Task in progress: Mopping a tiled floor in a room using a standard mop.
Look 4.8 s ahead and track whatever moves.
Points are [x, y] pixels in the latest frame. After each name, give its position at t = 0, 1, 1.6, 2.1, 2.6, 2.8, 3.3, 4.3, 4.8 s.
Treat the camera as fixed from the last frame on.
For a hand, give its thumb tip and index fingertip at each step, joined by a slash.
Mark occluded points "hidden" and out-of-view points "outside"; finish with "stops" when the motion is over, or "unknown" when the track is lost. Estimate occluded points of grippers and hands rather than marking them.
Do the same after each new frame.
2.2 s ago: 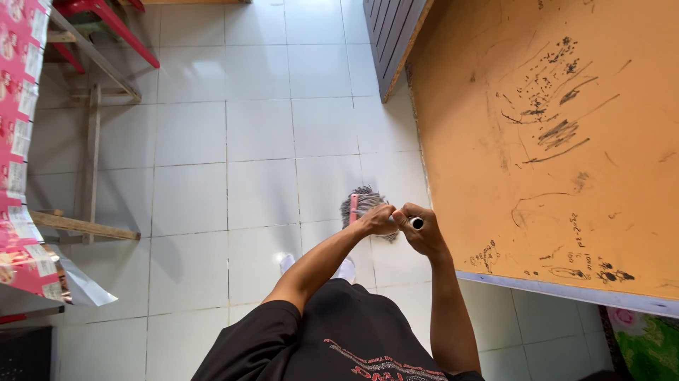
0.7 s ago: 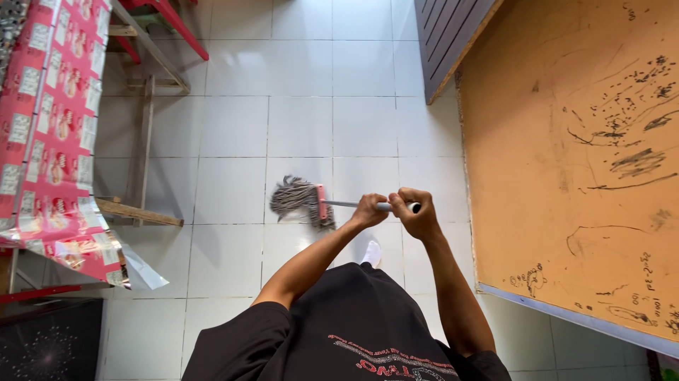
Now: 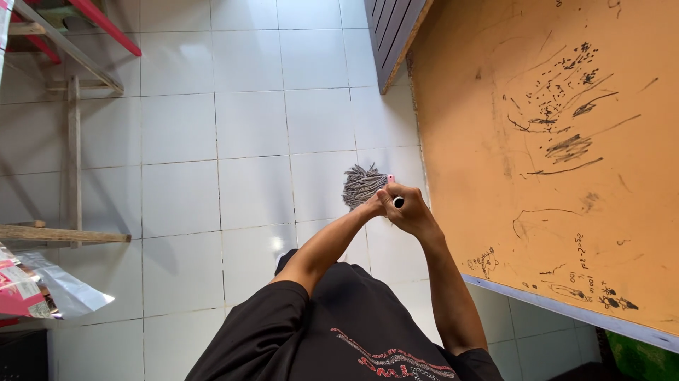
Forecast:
string mop with pink clamp and grey handle: [371, 187] [225, 188] [228, 172] [331, 151] [367, 134] [351, 130] [256, 137] [260, 115] [359, 107]
left hand: [415, 206]/[413, 203] [290, 200]/[293, 199] [316, 171]/[310, 181] [384, 162]/[385, 160] [399, 159]/[396, 161] [385, 155]/[380, 155] [312, 148]/[312, 151] [332, 128]/[335, 130] [394, 128]/[397, 124]
right hand: [380, 192]/[390, 199] [288, 190]/[300, 203] [315, 160]/[319, 173] [358, 137]/[368, 147] [373, 126]/[381, 135] [360, 122]/[371, 134] [299, 122]/[308, 135] [322, 93]/[333, 106] [360, 83]/[368, 93]

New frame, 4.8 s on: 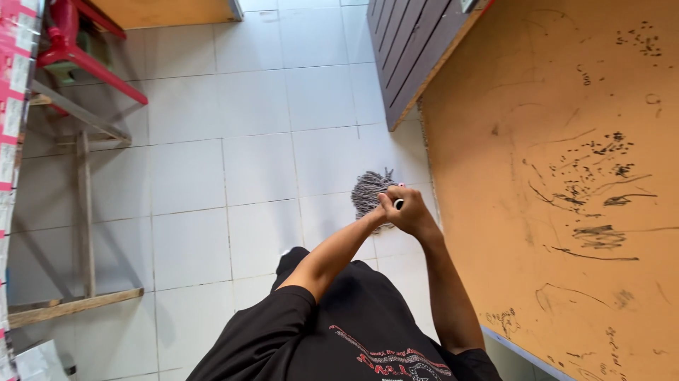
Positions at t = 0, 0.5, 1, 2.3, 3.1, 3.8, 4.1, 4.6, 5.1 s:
string mop with pink clamp and grey handle: [377, 193] [370, 186] [275, 194] [326, 186] [334, 164] [226, 158] [213, 159] [276, 153] [351, 132]
left hand: [412, 200]/[415, 194] [401, 209]/[400, 203] [325, 201]/[327, 200] [385, 190]/[383, 187] [372, 186]/[367, 181] [290, 162]/[291, 164] [289, 163]/[290, 165] [351, 149]/[352, 152] [389, 150]/[387, 147]
right hand: [380, 194]/[389, 203] [374, 198]/[379, 204] [319, 194]/[327, 204] [365, 176]/[377, 188] [352, 169]/[362, 178] [281, 142]/[291, 155] [290, 141]/[300, 155] [348, 120]/[357, 136] [353, 124]/[362, 131]

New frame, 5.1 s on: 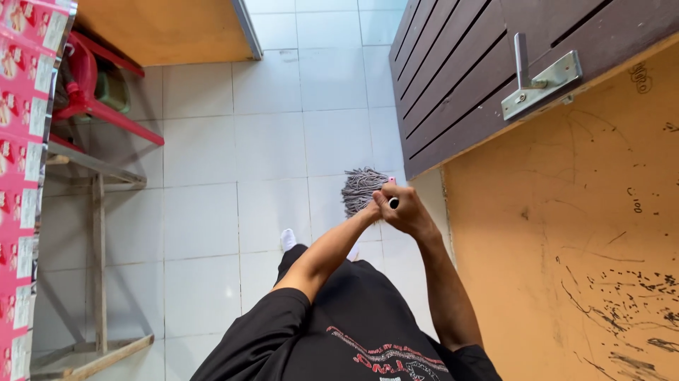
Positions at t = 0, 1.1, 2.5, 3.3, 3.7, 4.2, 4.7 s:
string mop with pink clamp and grey handle: [369, 187] [250, 161] [385, 118] [377, 108] [334, 103] [257, 111] [261, 119]
left hand: [406, 201]/[404, 197] [316, 175]/[320, 174] [418, 143]/[416, 143] [414, 141]/[410, 139] [377, 138]/[380, 137] [324, 130]/[320, 135] [335, 133]/[327, 141]
right hand: [375, 193]/[384, 200] [313, 162]/[321, 173] [391, 110]/[393, 116] [394, 106]/[401, 117] [368, 106]/[372, 120] [319, 103]/[325, 121] [333, 106]/[341, 124]

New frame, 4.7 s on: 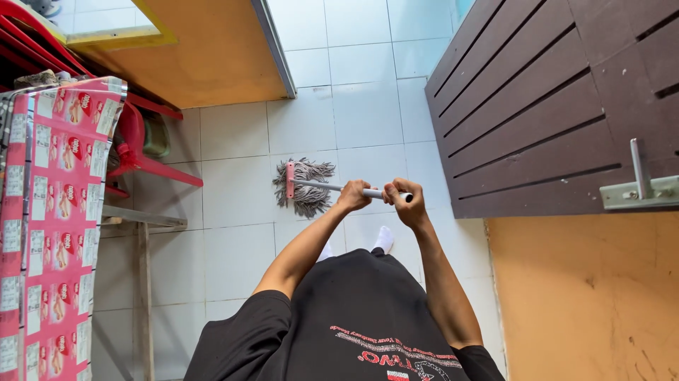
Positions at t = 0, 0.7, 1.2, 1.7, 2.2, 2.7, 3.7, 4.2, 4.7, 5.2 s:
string mop with pink clamp and grey handle: [306, 183] [414, 178] [421, 175] [345, 162] [279, 163] [313, 166] [402, 155] [316, 136] [280, 144] [322, 146]
left hand: [376, 189]/[367, 195] [459, 195]/[459, 191] [458, 200]/[450, 195] [392, 177]/[394, 177] [345, 169]/[339, 175] [387, 172]/[389, 171] [442, 179]/[433, 176] [375, 156]/[377, 155] [350, 153]/[351, 154] [398, 154]/[395, 158]
right hand: [386, 183]/[394, 200] [456, 178]/[457, 183] [453, 181]/[459, 192] [399, 158]/[402, 170] [352, 155]/[359, 169] [399, 153]/[405, 167] [443, 153]/[449, 167] [388, 130]/[391, 144] [363, 124]/[371, 141] [410, 126]/[414, 142]

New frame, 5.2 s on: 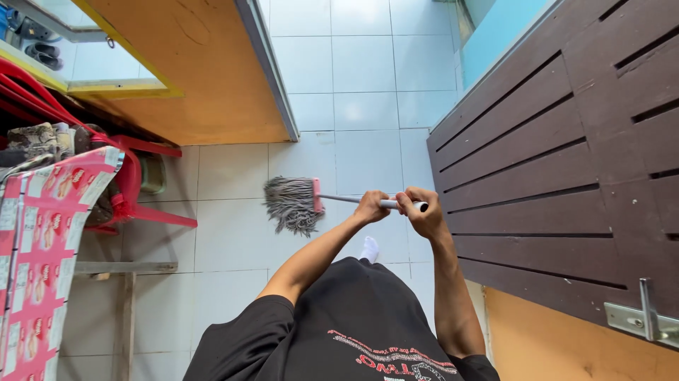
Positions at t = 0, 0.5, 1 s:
string mop with pink clamp and grey handle: [313, 197] [411, 189] [379, 180]
left hand: [389, 204]/[387, 207] [447, 208]/[445, 200] [420, 200]/[418, 199]
right hand: [400, 193]/[403, 209] [435, 190]/[436, 195] [433, 183]/[434, 194]

